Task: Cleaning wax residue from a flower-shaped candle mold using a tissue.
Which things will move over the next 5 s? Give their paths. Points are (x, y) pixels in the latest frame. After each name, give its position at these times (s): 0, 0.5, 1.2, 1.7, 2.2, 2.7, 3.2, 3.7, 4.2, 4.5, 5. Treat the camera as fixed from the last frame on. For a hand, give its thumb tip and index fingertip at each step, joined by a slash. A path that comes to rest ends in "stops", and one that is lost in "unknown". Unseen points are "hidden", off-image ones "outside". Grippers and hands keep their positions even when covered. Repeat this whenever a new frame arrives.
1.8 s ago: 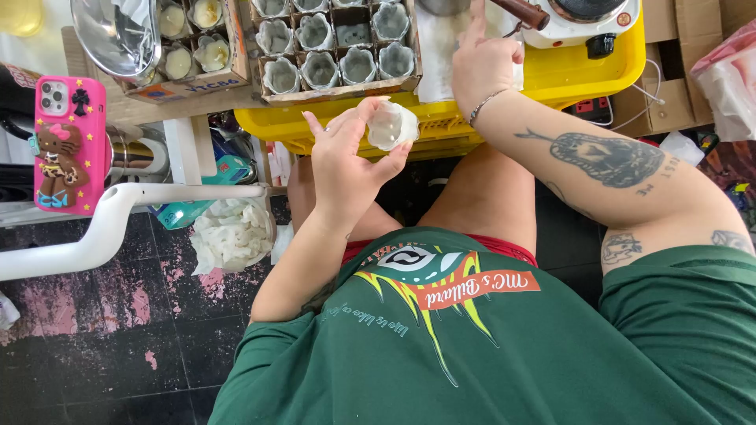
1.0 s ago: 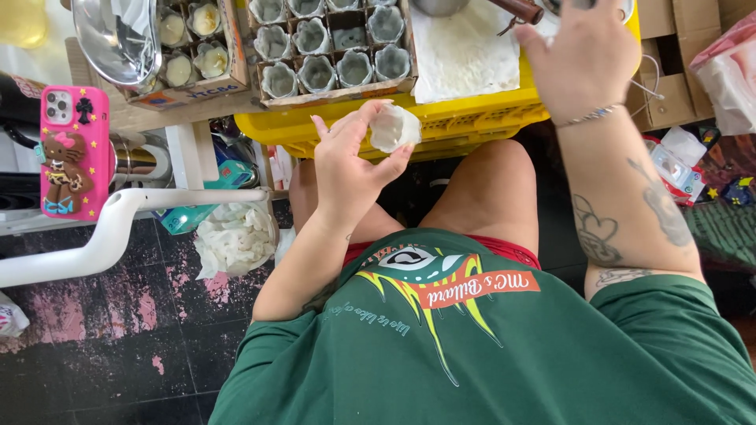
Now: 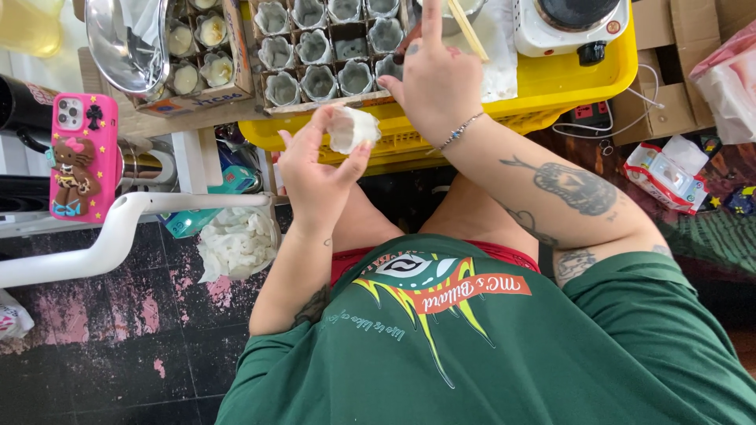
flower-shaped candle mold: (353, 130) (343, 127) (414, 169) (417, 173) (417, 174) (413, 167) (386, 159) (378, 157) (385, 157) stops
crumpled white tissue: hidden hidden (481, 247) (482, 244) (469, 238) (469, 238) (509, 92) hidden hidden hidden (473, 76)
small metal pot with wooden handle: (451, 8) (438, 23) stops
left hand: (366, 145)/(335, 109) (357, 142)/(324, 105) (420, 202)/(416, 141) (419, 199)/(415, 152) (418, 202)/(417, 151) (419, 192)/(409, 144) (396, 182)/(377, 140) (386, 180)/(365, 137) (394, 179)/(373, 135) stops
right hand: (384, 81)/(419, 64) (446, 135)/(479, 121) (481, 250)/(489, 188) (482, 237)/(489, 183) (458, 236)/(475, 186) (461, 233)/(476, 184) (520, 72)/(526, 60) (484, 60)/(481, 55) (495, 64)/(487, 59) (476, 59)/(474, 60) (472, 71)/(464, 70)

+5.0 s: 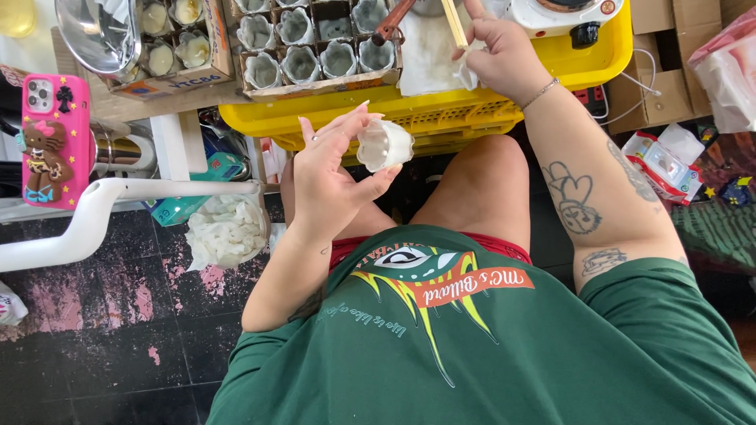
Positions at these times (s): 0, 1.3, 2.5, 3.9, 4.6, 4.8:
flower-shaped candle mold: (385, 145) (390, 150) (395, 128) (409, 140) (411, 135) (411, 133)
crumpled white tissue: (471, 64) hidden (452, 236) (488, 228) (507, 216) (509, 213)
left hand: (393, 169)/(372, 123) (396, 173)/(374, 126) (383, 160)/(383, 97) (419, 169)/(386, 102) (421, 162)/(398, 104) (422, 159)/(395, 100)
right hand: (470, 58)/(462, 58) (497, 59)/(500, 48) (453, 228)/(468, 185) (484, 217)/(475, 160) (508, 205)/(476, 143) (511, 203)/(477, 135)

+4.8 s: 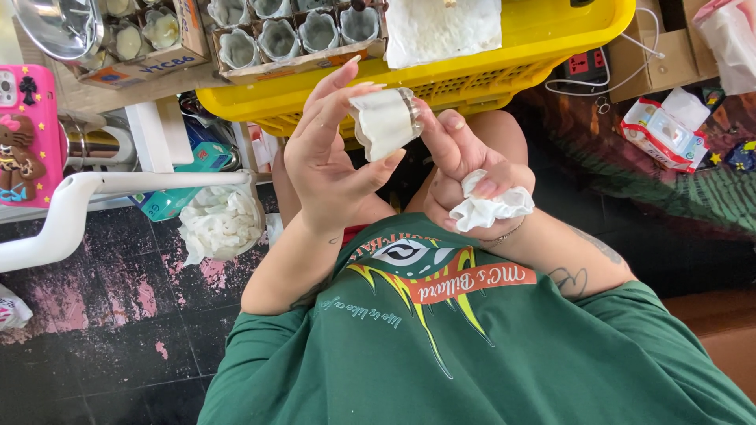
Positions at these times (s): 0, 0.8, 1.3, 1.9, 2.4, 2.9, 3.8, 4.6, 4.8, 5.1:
flower-shaped candle mold: (385, 123) (352, 141) (357, 142) (361, 140) (385, 141) (397, 160) (423, 146) (400, 135) (397, 137) (406, 138)
crumpled white tissue: (489, 203) hidden hidden (512, 74) (530, 157) (487, 101) (447, 145) (452, 141) (469, 121) (435, 127)
left hand: (398, 149)/(366, 89) (362, 168)/(331, 112) (365, 167)/(335, 114) (368, 166)/(339, 113) (389, 169)/(365, 109) (379, 191)/(404, 123) (434, 169)/(418, 115) (408, 159)/(388, 112) (406, 161)/(384, 111) (421, 162)/(392, 116)
right hand: (491, 192)/(454, 123) (486, 33)/(482, 6) (474, 40)/(476, 0) (515, 61)/(537, 15) (540, 173)/(553, 99) (509, 99)/(513, 69) (450, 128)/(426, 116) (444, 139)/(451, 132) (496, 116)/(463, 106) (448, 139)/(417, 126)

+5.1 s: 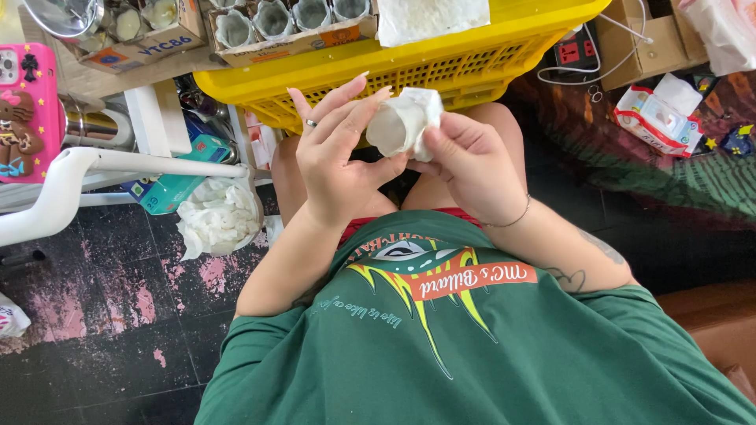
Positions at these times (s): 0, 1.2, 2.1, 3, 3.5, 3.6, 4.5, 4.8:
flower-shaped candle mold: (396, 126) (409, 122) (406, 119) (413, 139) (394, 139) (396, 143) stops
crumpled white tissue: (425, 116) (446, 126) (439, 120) (439, 123) (445, 195) (444, 201) (457, 193) (504, 176)
left hand: (412, 150)/(382, 104) (419, 149)/(391, 96) (421, 140)/(384, 92) (418, 159)/(405, 111) (406, 158)/(386, 118) stops
right hand: (438, 127)/(407, 116) (441, 141)/(448, 135) (433, 154)/(419, 131) (457, 121)/(417, 114) (453, 187)/(448, 196) (443, 199)/(448, 207) (452, 199)/(454, 188) (539, 148)/(521, 177)

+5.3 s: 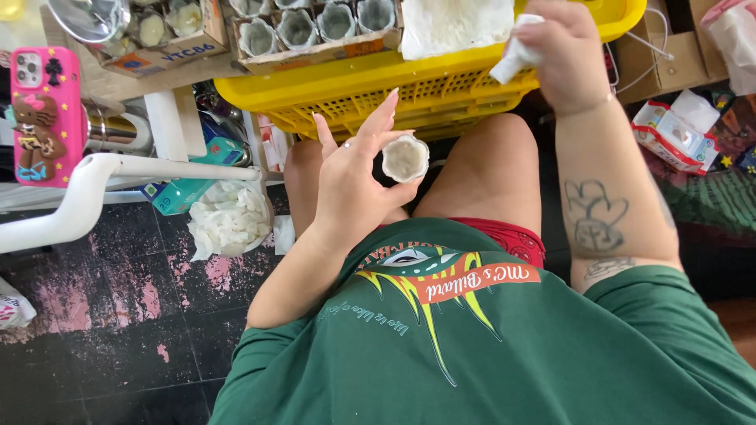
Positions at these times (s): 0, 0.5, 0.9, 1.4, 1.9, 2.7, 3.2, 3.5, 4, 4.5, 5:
flower-shaped candle mold: (404, 158) (397, 160) (400, 157) (419, 166) (431, 160) (392, 150) (395, 155) (396, 154) (408, 146) (408, 138) (402, 147)
crumpled white tissue: (517, 50) (493, 33) (477, 23) (539, 144) (513, 183) (510, 69) (474, 35) (458, 20) (492, 192) (464, 196) (484, 36)
left hand: (418, 179)/(392, 97) (411, 178)/(381, 99) (414, 177)/(383, 96) (429, 188)/(403, 85) (428, 177)/(421, 93) (399, 167)/(360, 89) (406, 173)/(355, 91) (407, 173)/(353, 86) (413, 161)/(374, 87) (408, 150)/(381, 84) (418, 166)/(378, 93)
right hand: (532, 29)/(518, 35) (477, 16)/(490, 16) (477, 27)/(489, 29) (554, 114)/(548, 139) (526, 147)/(522, 179) (507, 42)/(499, 48) (451, 10)/(462, 8) (456, 24)/(468, 22) (495, 173)/(490, 194) (467, 166)/(468, 201) (484, 8)/(477, 9)

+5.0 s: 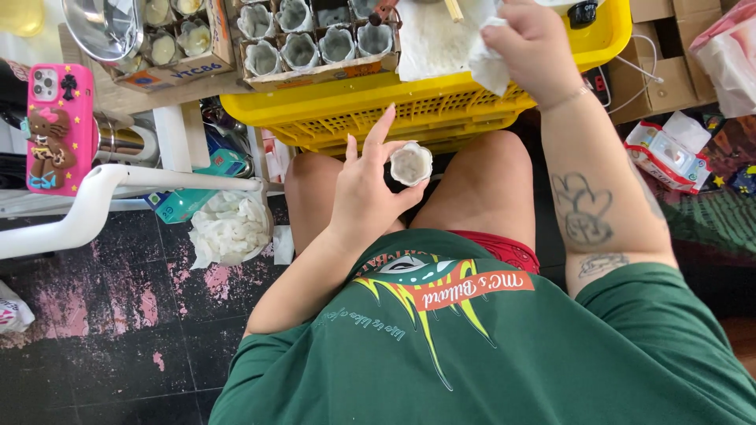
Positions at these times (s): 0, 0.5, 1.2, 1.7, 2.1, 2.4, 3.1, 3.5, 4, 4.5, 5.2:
flower-shaped candle mold: (410, 164) (408, 164) (413, 164) (413, 159) (412, 151) (411, 153) (390, 157) (394, 155) (402, 158) (412, 171) (415, 160)
crumpled white tissue: (490, 59) (507, 109) (541, 209) (474, 252) (448, 237) (553, 205) (481, 24) (479, 44) (540, 119) (518, 208) (475, 251)
left hand: (425, 182)/(388, 113) (425, 188)/(385, 119) (438, 197)/(399, 136) (425, 165)/(402, 138) (422, 155)/(401, 125) (422, 165)/(399, 130) (405, 169)/(379, 140) (408, 167)/(382, 137) (414, 168)/(390, 137) (429, 204)/(413, 144) (421, 162)/(400, 155)
right hand: (491, 33)/(484, 33) (464, 37)/(474, 38) (548, 196)/(537, 201) (474, 245)/(484, 259) (438, 243)/(462, 252) (565, 184)/(530, 191) (481, 25)/(483, 12) (474, 46)/(485, 48) (568, 92)/(550, 118) (550, 182)/(536, 202) (481, 246)/(482, 259)

